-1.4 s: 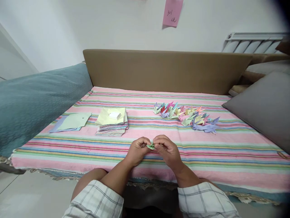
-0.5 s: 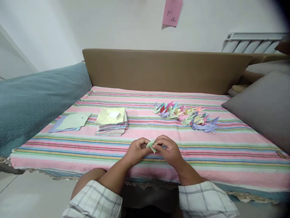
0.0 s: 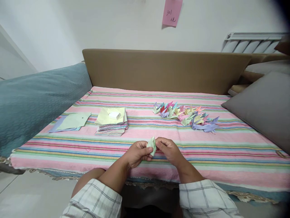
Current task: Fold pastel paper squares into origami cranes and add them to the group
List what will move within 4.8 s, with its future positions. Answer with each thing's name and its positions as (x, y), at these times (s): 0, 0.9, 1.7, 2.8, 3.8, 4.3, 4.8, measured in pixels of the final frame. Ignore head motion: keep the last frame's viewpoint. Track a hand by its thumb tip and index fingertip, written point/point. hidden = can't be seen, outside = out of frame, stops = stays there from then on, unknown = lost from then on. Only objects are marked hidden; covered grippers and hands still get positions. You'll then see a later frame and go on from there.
light green origami crane: (152, 146) (151, 145) (149, 143) (151, 138) (154, 140) stops
left hand: (153, 149)/(151, 151) (154, 147)/(151, 147) (152, 143)/(150, 145) (148, 140)/(147, 141) (151, 142)/(147, 145) (151, 143)/(146, 142) (149, 141)/(150, 145)
right hand: (156, 142)/(155, 148) (156, 144)/(154, 145) (154, 145)/(155, 145) (152, 143)/(154, 146) (161, 137)/(156, 137) (155, 143)/(153, 142) (157, 139)/(155, 140)

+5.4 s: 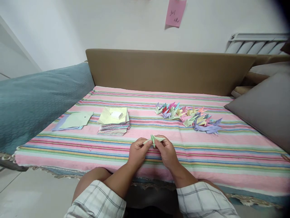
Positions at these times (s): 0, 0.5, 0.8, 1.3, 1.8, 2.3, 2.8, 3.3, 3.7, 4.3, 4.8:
left hand: (152, 142)/(153, 145) (153, 142)/(154, 145) (153, 142)/(153, 144) (151, 141)/(152, 142) (152, 141)/(154, 145) (152, 139)/(151, 141) (152, 139)/(150, 142) (152, 139)/(152, 146) (151, 138)/(153, 146) (149, 135)/(154, 142) (150, 135)/(154, 143)
right hand: (155, 140)/(154, 138) (155, 139)/(153, 139) (157, 138)/(154, 143) (156, 139)/(153, 142) (156, 139)/(153, 141) (155, 138)/(153, 145) (155, 138)/(153, 139) (155, 139)/(153, 143) (156, 137)/(156, 144) (158, 135)/(157, 143) (158, 136)/(158, 143)

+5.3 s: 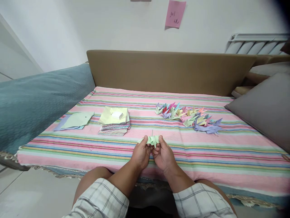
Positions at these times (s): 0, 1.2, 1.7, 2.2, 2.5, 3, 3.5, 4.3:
light green origami crane: (153, 140) (154, 138) (151, 135) (157, 132) (176, 119) (212, 122) (186, 117) (170, 119)
left hand: (150, 135)/(154, 142) (146, 134)/(146, 138) (143, 133)/(145, 137) (145, 135)/(148, 138) (144, 134)/(146, 139) (143, 134)/(145, 141) (144, 135)/(146, 143) (144, 137)/(146, 144)
right hand: (160, 135)/(159, 142) (165, 133)/(164, 139) (161, 137)/(162, 136) (163, 134)/(162, 133) (182, 123)/(181, 123) (219, 125)/(217, 126) (191, 121)/(190, 123) (175, 122)/(174, 125)

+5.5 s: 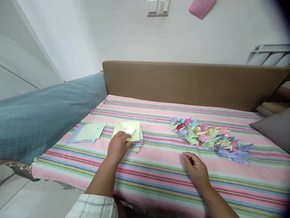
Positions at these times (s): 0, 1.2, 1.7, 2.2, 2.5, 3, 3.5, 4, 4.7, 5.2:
pale yellow paper square: (126, 131) (126, 130) (126, 130) (127, 130) (127, 130) (127, 130) (133, 130) (132, 130) (124, 127) (124, 127)
left hand: (133, 141)/(131, 137) (130, 137)/(131, 138) (131, 137)/(131, 139) (130, 138)/(130, 137) (131, 138)/(135, 130) (132, 137)/(137, 131) (136, 136)/(136, 136) (128, 131)/(128, 133) (118, 128)/(115, 128) (116, 126)/(112, 127)
right hand: (184, 157)/(183, 154) (180, 155)/(177, 154) stops

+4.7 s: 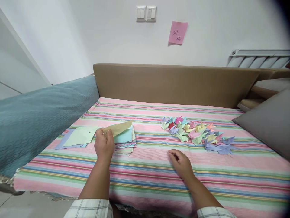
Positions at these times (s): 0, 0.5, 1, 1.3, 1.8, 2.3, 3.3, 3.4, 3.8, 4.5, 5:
pale yellow paper square: (116, 130) (115, 129) (147, 144) (158, 157) (165, 164) (164, 161) (164, 157) stops
left hand: (109, 130)/(106, 131) (106, 129)/(103, 131) (152, 157)/(155, 158) (161, 170)/(163, 173) (157, 175)/(159, 167) (150, 169)/(147, 166) (169, 181)/(172, 169) (177, 195)/(179, 174) (180, 200)/(179, 175) (169, 197)/(170, 172) (154, 167)/(154, 158)
right hand: (171, 154)/(168, 153) (171, 154)/(168, 153) (173, 153)/(171, 149) (175, 163)/(170, 151) (180, 170)/(172, 165) (184, 167)/(179, 166) (179, 163)/(185, 168) (179, 163)/(185, 168) (177, 163)/(182, 164) (185, 165)/(183, 160) (185, 166)/(182, 161)

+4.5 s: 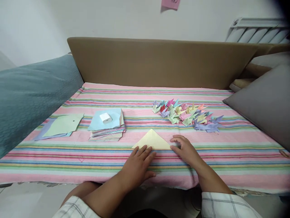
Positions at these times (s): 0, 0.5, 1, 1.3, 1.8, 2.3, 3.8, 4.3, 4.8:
pale yellow paper square: (152, 140) (152, 140) (153, 141) (154, 144) (153, 141) (153, 139) (157, 145) (157, 142) (156, 138)
left hand: (155, 175)/(157, 153) (141, 150)/(141, 142) (138, 147)/(140, 144) (136, 141)/(140, 142) (159, 166)/(159, 156) (151, 155)/(151, 155) (140, 144)/(140, 144) (140, 143)/(139, 143) (140, 141)/(138, 143)
right hand: (172, 145)/(170, 141) (172, 146)/(170, 142) (171, 148)/(169, 146) (173, 145)/(170, 146) (173, 146)/(169, 147) (171, 147)/(169, 149) (176, 150)/(173, 146) stops

